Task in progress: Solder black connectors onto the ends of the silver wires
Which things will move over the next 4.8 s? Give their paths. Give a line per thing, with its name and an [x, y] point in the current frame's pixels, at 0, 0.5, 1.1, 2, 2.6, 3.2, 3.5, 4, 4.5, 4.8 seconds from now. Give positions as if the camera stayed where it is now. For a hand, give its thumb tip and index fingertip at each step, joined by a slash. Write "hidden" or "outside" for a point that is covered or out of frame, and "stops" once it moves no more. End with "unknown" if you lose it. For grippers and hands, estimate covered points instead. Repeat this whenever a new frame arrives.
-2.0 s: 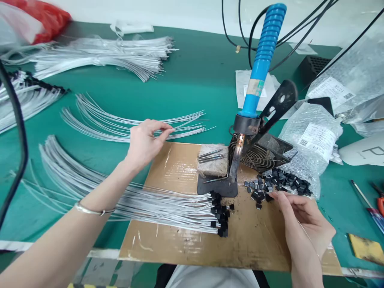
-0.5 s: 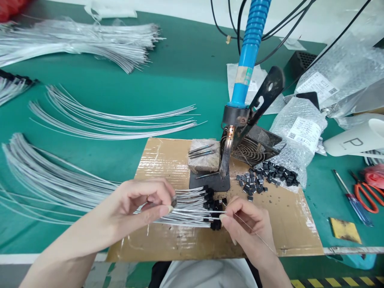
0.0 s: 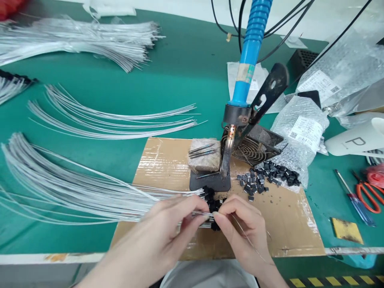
thin solder wire: [246, 235] [255, 215] [250, 231] [256, 225] [256, 226] [252, 227] [254, 225] [253, 225] [254, 224] [258, 221]
left hand: [199, 216]/[205, 217] [209, 204]/[205, 217] [210, 205]/[210, 212] [207, 206]/[208, 222] [207, 205]/[209, 217] [207, 203]/[207, 216] [209, 202]/[208, 217] [209, 202]/[209, 213] [210, 204]/[211, 213] [210, 205]/[211, 219]
right hand: [216, 212]/[220, 229] [256, 193]/[224, 204] [219, 206]/[211, 211] [223, 206]/[216, 212] [224, 204]/[216, 209] [224, 203]/[215, 202] [230, 200]/[216, 200] [221, 204]/[217, 207] [223, 202]/[218, 207] [223, 204]/[220, 213]

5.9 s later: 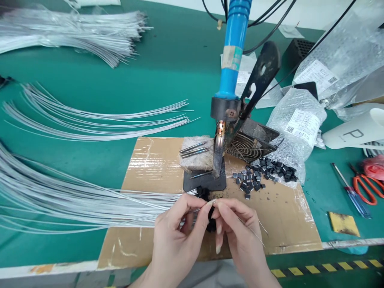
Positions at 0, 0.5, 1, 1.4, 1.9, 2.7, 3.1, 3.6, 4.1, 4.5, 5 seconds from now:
silver wire: [112, 191] [110, 189] [111, 188] [112, 188] [115, 183] [117, 176] [121, 172] [121, 169] [119, 169] stops
small black connector: hidden [260, 184] [254, 191] [219, 195] [215, 204] [214, 192] [215, 186] [215, 183] stops
thin solder wire: [256, 220] [299, 224] [296, 220] [258, 218] [253, 220] [247, 220] [244, 217] stops
left hand: [204, 203]/[206, 213] [200, 202]/[203, 207] [199, 201]/[201, 209] [202, 203]/[203, 211] [206, 203]/[208, 218] [206, 192]/[208, 200] [209, 185]/[211, 193] [208, 181]/[210, 188] stops
right hand: [222, 204]/[212, 208] [265, 186]/[263, 187] [257, 190]/[259, 189] [220, 194]/[219, 197] [216, 198]/[215, 201] [242, 201]/[241, 223] [229, 196]/[232, 208] [227, 192]/[231, 204] stops

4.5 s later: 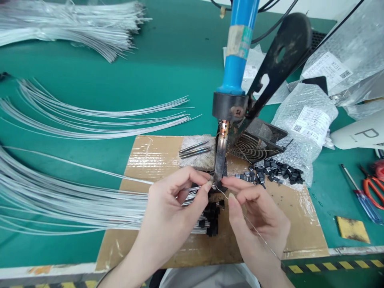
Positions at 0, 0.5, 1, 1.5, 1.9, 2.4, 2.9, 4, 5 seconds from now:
thin solder wire: [249, 222] [249, 223] [247, 224] [246, 225] [244, 225] [244, 226] stops
right hand: [227, 198]/[232, 212] [227, 197]/[231, 211] [227, 198]/[230, 210] [227, 199]/[231, 211] [226, 199]/[228, 210] [225, 199]/[228, 210] [226, 199]/[228, 210] [224, 198]/[225, 208] [225, 198]/[224, 207]

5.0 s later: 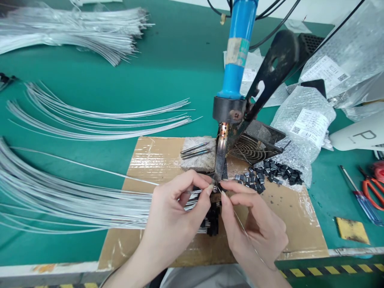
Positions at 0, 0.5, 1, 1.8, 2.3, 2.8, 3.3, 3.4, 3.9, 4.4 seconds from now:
silver wire: [113, 173] [112, 174] [112, 174] [112, 173] [99, 194] hidden hidden hidden hidden hidden
silver wire: hidden hidden hidden hidden hidden [95, 132] [93, 130] [88, 132] [106, 175] [103, 185]
small black connector: [217, 188] [216, 188] [216, 189] [216, 188] [200, 196] hidden hidden hidden hidden hidden
thin solder wire: [242, 226] [241, 227] [241, 226] [243, 225] [309, 229] [377, 232] [323, 214] [317, 213] [255, 243] [248, 251]
left hand: [208, 189]/[212, 198] [206, 188]/[212, 197] [208, 188]/[214, 197] [207, 188]/[213, 196] [184, 206]/[194, 204] [164, 127]/[165, 128] [152, 120]/[151, 125] [146, 119]/[144, 124] [168, 210]/[161, 225] [171, 214]/[158, 230]

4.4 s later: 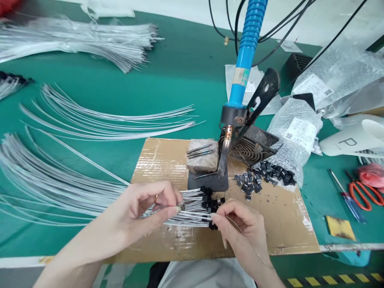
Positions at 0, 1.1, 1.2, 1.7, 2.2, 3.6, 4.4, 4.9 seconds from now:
thin solder wire: [246, 238] [248, 227] [248, 228] [248, 225] [252, 222] [247, 224] [247, 223] [251, 217]
left hand: [179, 204]/[167, 219] [213, 201]/[209, 215] [212, 201]/[208, 218] [209, 201]/[207, 217] [207, 206]/[207, 223] [209, 200]/[209, 216] [206, 200]/[207, 212] [208, 203]/[210, 218]
right hand: [209, 213]/[215, 228] [223, 200]/[213, 203] [218, 203]/[211, 205] [217, 203]/[213, 207] [220, 207]/[216, 215] [222, 203]/[214, 207] [218, 200]/[214, 204] [220, 203]/[217, 212]

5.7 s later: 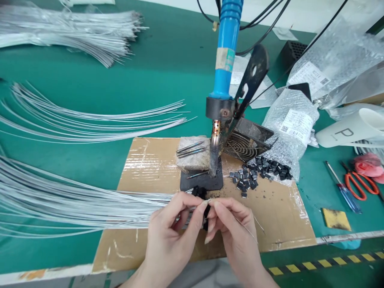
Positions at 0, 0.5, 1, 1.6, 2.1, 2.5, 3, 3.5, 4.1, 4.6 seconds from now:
silver wire: [104, 190] [106, 190] [107, 190] [109, 185] [109, 181] [113, 175] [113, 171] [112, 170] [110, 169] [109, 169]
small black connector: [244, 194] [245, 194] [230, 196] [210, 203] [210, 195] [211, 186] [211, 181] stops
thin solder wire: [244, 226] [274, 233] [267, 223] [247, 220] [243, 219] [243, 218] [244, 212] stops
left hand: [197, 203]/[200, 210] [198, 200]/[200, 208] [198, 199]/[198, 208] [204, 202]/[205, 214] [205, 196]/[207, 204] [205, 186]/[208, 195] [205, 180]/[207, 187] [203, 179]/[207, 186] stops
right hand: [220, 203]/[209, 208] [248, 194]/[248, 195] [229, 195]/[231, 196] [211, 196]/[210, 201] [238, 194]/[224, 184] [229, 194]/[231, 210] [224, 193]/[230, 204] stops

